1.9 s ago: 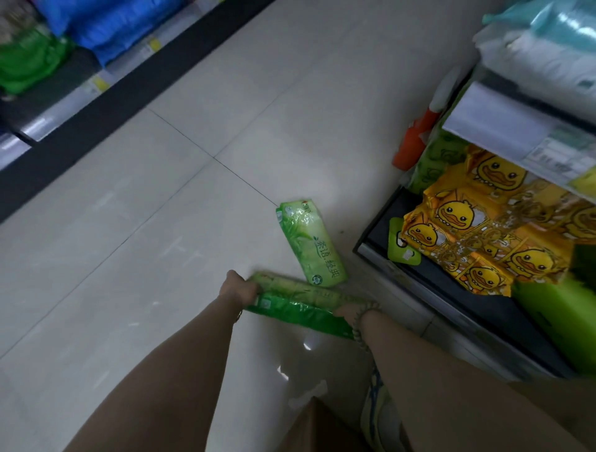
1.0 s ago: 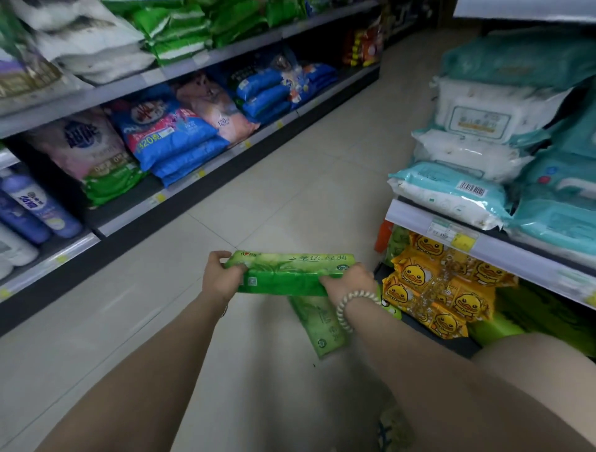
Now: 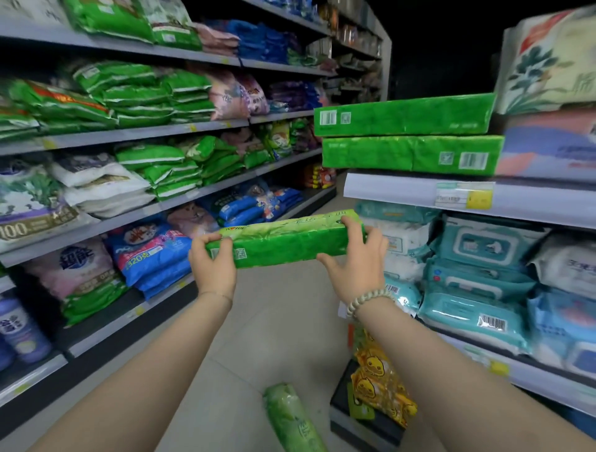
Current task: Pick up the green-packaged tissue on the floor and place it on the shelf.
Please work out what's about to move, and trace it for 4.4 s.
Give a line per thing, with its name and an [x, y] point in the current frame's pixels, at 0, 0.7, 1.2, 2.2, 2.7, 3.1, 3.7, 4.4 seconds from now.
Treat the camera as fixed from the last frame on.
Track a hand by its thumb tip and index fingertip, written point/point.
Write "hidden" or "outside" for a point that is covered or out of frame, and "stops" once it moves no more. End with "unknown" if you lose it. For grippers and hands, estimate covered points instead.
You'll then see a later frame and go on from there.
green tissue pack: [284, 240] [284, 198] [364, 162] [389, 156] [401, 155] [400, 156] [394, 153] [403, 153]
left hand: [226, 239]/[222, 237] [209, 186]/[209, 187] [288, 145]/[286, 148] [330, 136]/[325, 141] [343, 136]/[336, 144] [333, 137]/[332, 137] [324, 157]/[308, 146] [296, 262]/[292, 243]
right hand: [319, 250]/[343, 215] [322, 206]/[352, 168] [403, 172]/[440, 140] [427, 166]/[457, 140] [438, 166]/[464, 143] [436, 168]/[471, 141] [433, 167]/[454, 132] [325, 259]/[323, 232]

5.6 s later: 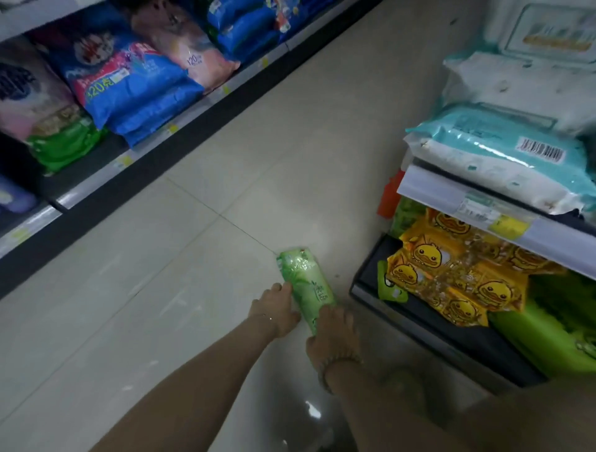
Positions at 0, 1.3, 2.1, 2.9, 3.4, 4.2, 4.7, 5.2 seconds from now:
green tissue pack: [308, 286] [308, 286] [315, 311] [268, 234] [270, 168] outside outside hidden
left hand: [298, 311]/[290, 289] [319, 331]/[314, 337] [326, 360]/[329, 353] [306, 319]/[300, 276] [295, 274]/[274, 193] outside unknown
right hand: [312, 332]/[322, 306] [331, 346]/[341, 334] [326, 340]/[337, 323] [287, 302]/[326, 246] [288, 266]/[349, 197] [424, 42]/outside unknown

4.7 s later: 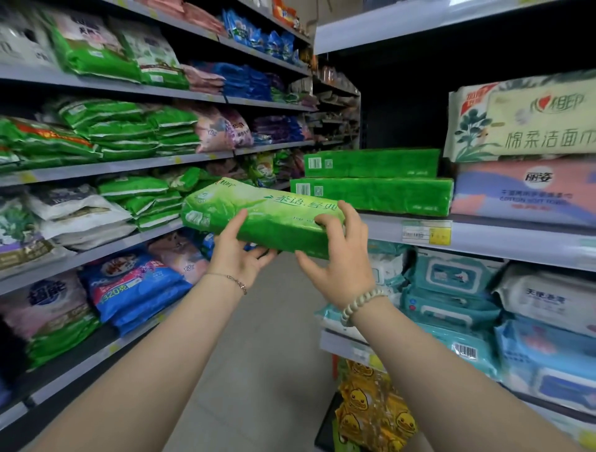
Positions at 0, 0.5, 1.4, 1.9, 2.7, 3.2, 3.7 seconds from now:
green tissue pack: [265, 216] [298, 176] [349, 167] [343, 169] [358, 170] [356, 169] [353, 172]
left hand: [252, 213]/[257, 217] [280, 172]/[280, 177] [329, 189]/[277, 175] [316, 190]/[272, 170] [297, 156]/[288, 169] unknown
right hand: [299, 249]/[316, 221] [331, 194]/[351, 160] [385, 184]/[403, 149] [371, 185]/[384, 152] [398, 180]/[416, 148] stops

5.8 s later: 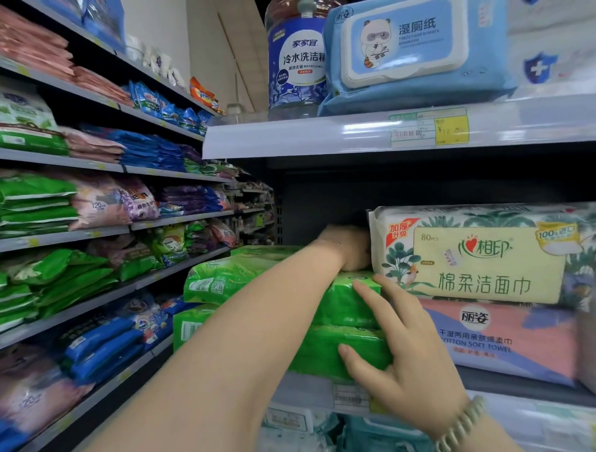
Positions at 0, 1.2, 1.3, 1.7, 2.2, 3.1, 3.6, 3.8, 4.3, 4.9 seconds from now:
green tissue pack: [312, 347] [288, 338] [285, 337] [291, 335] [292, 330] [260, 324] stops
green tissue pack: [284, 291] [283, 286] [283, 286] [284, 287] [284, 284] [271, 287] stops
left hand: [371, 250]/[361, 255] [306, 353]/[301, 269] [308, 354]/[302, 268] [296, 357]/[263, 260] [268, 343]/[219, 260] [348, 364]/[337, 332] [473, 350]/[475, 278] [484, 351]/[488, 273] [558, 365]/[540, 286] outside
right hand: [341, 345]/[353, 284] [328, 340]/[341, 300] [333, 339]/[349, 297] [327, 345]/[346, 278] [318, 342]/[345, 281] [395, 359]/[398, 337] [520, 358]/[520, 291] [514, 355]/[532, 280] outside/[588, 358] outside

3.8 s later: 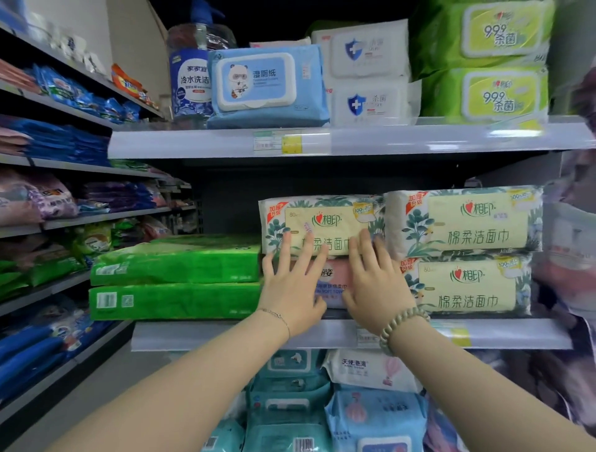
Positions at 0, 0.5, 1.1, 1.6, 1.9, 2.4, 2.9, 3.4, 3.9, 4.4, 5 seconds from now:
left hand: [325, 292]/[327, 241] [360, 293]/[354, 246] [437, 290]/[425, 225] [435, 286]/[439, 225] [418, 288]/[414, 224] [372, 283]/[367, 245] [321, 291]/[294, 245] [318, 283]/[296, 246] [330, 291]/[321, 266] [391, 302]/[384, 284] [557, 433]/[549, 404]
right hand: [346, 294]/[359, 245] [375, 299]/[378, 288] [431, 294]/[471, 234] [444, 293]/[486, 233] [428, 290]/[462, 234] [423, 299]/[434, 252] [348, 293]/[341, 252] [373, 297]/[349, 257] [368, 302]/[356, 281] [420, 307]/[416, 289] [595, 420]/[594, 391]

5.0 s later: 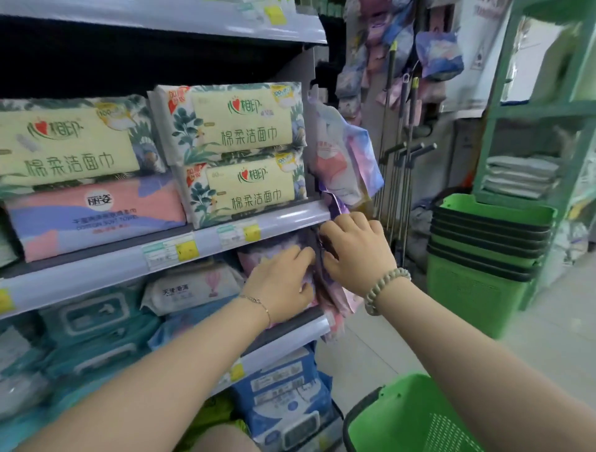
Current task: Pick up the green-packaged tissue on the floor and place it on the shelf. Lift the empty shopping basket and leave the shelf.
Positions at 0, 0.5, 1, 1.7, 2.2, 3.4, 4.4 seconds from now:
green shopping basket: [414, 421] [414, 421] [414, 421] [396, 398] [401, 360] [500, 278] outside
left hand: [311, 278]/[308, 261] [355, 362]/[365, 336] [363, 448]/[374, 429] [366, 436]/[369, 441] [394, 430]/[390, 422] [443, 364]/[439, 362] outside
right hand: [333, 261]/[332, 242] [369, 338]/[371, 317] outside/[381, 437] outside [385, 421]/[412, 449] [511, 421]/[530, 438] outside

